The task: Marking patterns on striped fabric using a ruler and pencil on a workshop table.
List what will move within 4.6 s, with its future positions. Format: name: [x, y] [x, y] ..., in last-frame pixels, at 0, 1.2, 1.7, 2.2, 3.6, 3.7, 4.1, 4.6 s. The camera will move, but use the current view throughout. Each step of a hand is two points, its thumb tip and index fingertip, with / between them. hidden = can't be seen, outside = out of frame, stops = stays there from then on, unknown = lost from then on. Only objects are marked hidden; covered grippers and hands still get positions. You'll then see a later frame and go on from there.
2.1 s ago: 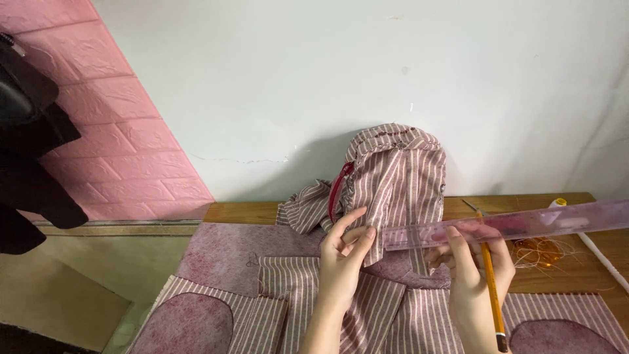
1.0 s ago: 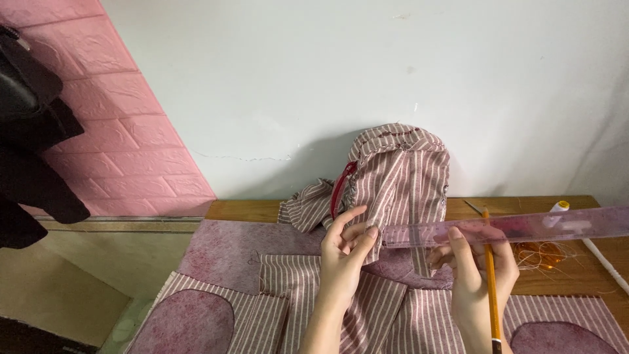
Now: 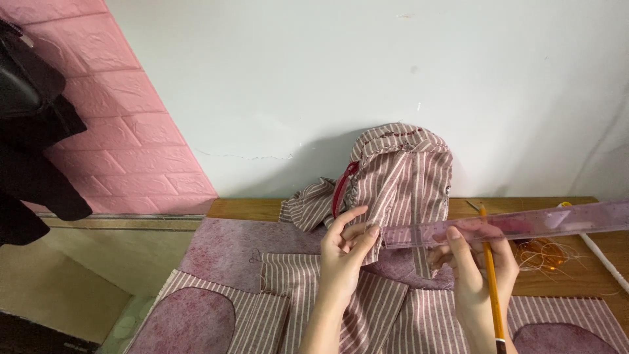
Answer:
translucent purple ruler: [516, 225] [520, 223] [520, 229] [522, 243] [509, 298] [509, 298] [502, 302] [510, 284]
orange pencil: [492, 282] [498, 284] [493, 285] [496, 284] [463, 290] [464, 291] [455, 292] [468, 287]
left hand: [375, 233]/[367, 209] [378, 234]/[369, 210] [381, 236]/[370, 209] [379, 236]/[368, 210] [386, 241]/[375, 214] [385, 241]/[374, 213] [386, 241]/[378, 214] [377, 235]/[371, 210]
right hand: [454, 230]/[456, 226] [457, 229]/[462, 229] [460, 229]/[461, 230] [465, 234]/[474, 241] [431, 261]/[431, 256] [427, 260]/[447, 254] [419, 263]/[430, 254] [436, 249]/[454, 245]

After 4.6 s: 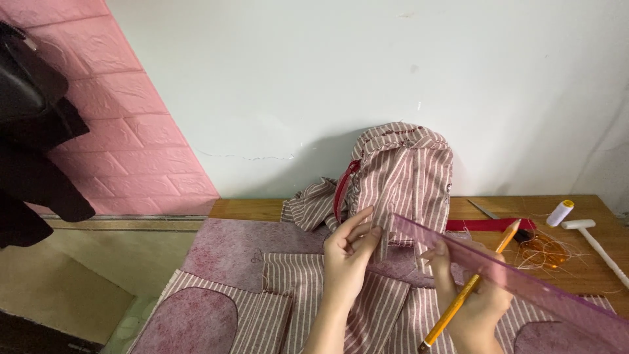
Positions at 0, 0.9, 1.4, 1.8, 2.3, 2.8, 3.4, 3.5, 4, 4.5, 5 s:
translucent purple ruler: [511, 281] [490, 284] [485, 286] [487, 286] [487, 285] [486, 285] [484, 287] [483, 287] [470, 297] [470, 293] [466, 293]
orange pencil: [470, 285] [470, 285] [469, 284] [468, 285] [471, 285] [471, 286] [468, 286] [468, 285] [456, 287] stops
left hand: [378, 234]/[372, 209] [375, 231]/[367, 212] [371, 229]/[367, 207] [373, 230]/[370, 209] [368, 227]/[372, 212] [368, 226]/[370, 209] [379, 234]/[369, 206] [379, 232]/[368, 206] stops
right hand: [437, 248]/[456, 243] [436, 244]/[448, 236] [441, 246]/[449, 241] [442, 247]/[450, 239] [444, 247]/[451, 240] [445, 250]/[451, 240] [442, 246]/[450, 237] [441, 245]/[451, 238] [430, 255]/[432, 244] [431, 252]/[440, 241] [427, 258]/[437, 244]

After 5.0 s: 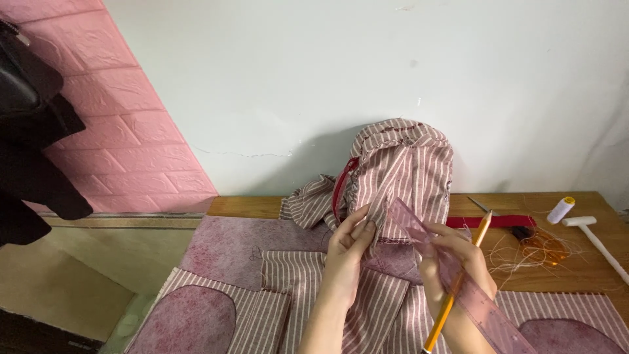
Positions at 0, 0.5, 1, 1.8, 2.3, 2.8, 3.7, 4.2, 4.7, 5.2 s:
translucent purple ruler: [465, 290] [453, 284] [460, 286] [460, 286] [458, 289] [453, 286] [510, 287] [443, 167] [526, 188] [521, 182]
orange pencil: [457, 283] [449, 283] [460, 282] [451, 278] [448, 283] [441, 283] [452, 288] [433, 292] [460, 282] [456, 280]
left hand: [373, 227]/[369, 207] [367, 226]/[367, 207] [365, 225]/[365, 207] [364, 227]/[364, 210] [365, 227]/[367, 212] [368, 229]/[371, 212] [361, 226]/[373, 221] [377, 236]/[382, 232] [362, 229]/[369, 225] [353, 222]/[360, 215]
right hand: [426, 255]/[436, 241] [421, 256]/[422, 248] [429, 255]/[432, 245] [431, 257]/[425, 242] [424, 254]/[422, 236] [417, 245]/[416, 238] [422, 248]/[419, 264] [399, 247]/[420, 266] [422, 238]/[451, 262] [424, 243]/[445, 258]

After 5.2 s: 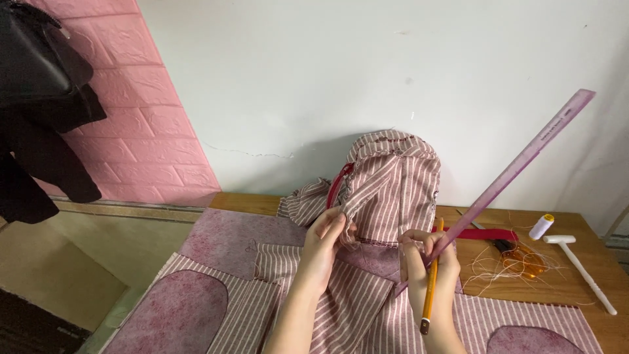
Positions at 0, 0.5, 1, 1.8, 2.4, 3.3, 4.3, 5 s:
translucent purple ruler: [494, 190] [504, 193] [487, 180] [484, 183] [484, 187] [476, 194] [446, 184] [478, 216]
orange pencil: [432, 276] [436, 277] [426, 276] [423, 283] [424, 282] [418, 283] stops
striped fabric strap: [362, 197] [361, 197] [360, 197] [388, 206] [381, 205] [370, 200] [363, 203] [365, 207]
left hand: [343, 218]/[350, 213] [342, 218]/[345, 211] [341, 218]/[345, 214] [372, 238]/[386, 237] [362, 227]/[379, 218] [362, 226]/[368, 221] [356, 227]/[356, 217] [365, 226]/[367, 246]
right hand: [406, 241]/[424, 255] [410, 241]/[430, 254] [400, 240]/[417, 257] [389, 245]/[415, 263] [396, 247]/[410, 265] [405, 238]/[394, 221] [406, 235]/[400, 223] [370, 252]/[401, 259]

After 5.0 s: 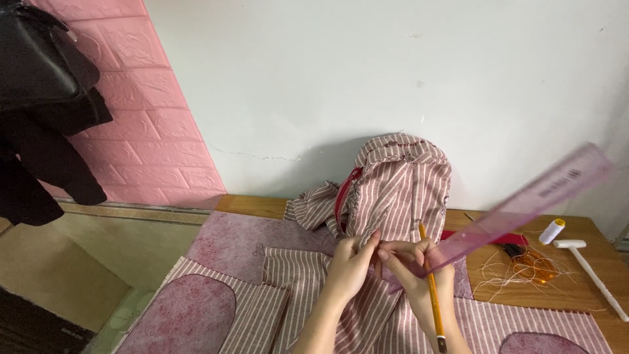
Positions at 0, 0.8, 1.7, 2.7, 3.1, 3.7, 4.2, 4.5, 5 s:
translucent purple ruler: [496, 222] [429, 219] [503, 219] [362, 236] [378, 235] [419, 225] [423, 217] [404, 230] [397, 237]
orange pencil: [432, 288] [421, 294] [450, 283] [414, 288] [420, 280] [445, 269] [452, 274] [438, 277] [437, 281]
striped fabric strap: [378, 211] [379, 212] [369, 201] [376, 202] [376, 202] [376, 206] [375, 204] [372, 203] [369, 203]
left hand: [379, 231]/[380, 251] [374, 236]/[365, 270] [351, 223]/[353, 234] [362, 228]/[357, 219] [364, 226]/[360, 219] [365, 230]/[364, 222] [361, 228]/[363, 223] [359, 228]/[358, 215] [348, 231]/[347, 212]
right hand: [385, 257]/[417, 266] [387, 255]/[397, 273] [421, 244]/[442, 269] [377, 271]/[385, 248] [395, 262]/[400, 239] [424, 248]/[432, 225] [433, 246]/[440, 227] [412, 250]/[418, 236] [402, 255]/[416, 243]

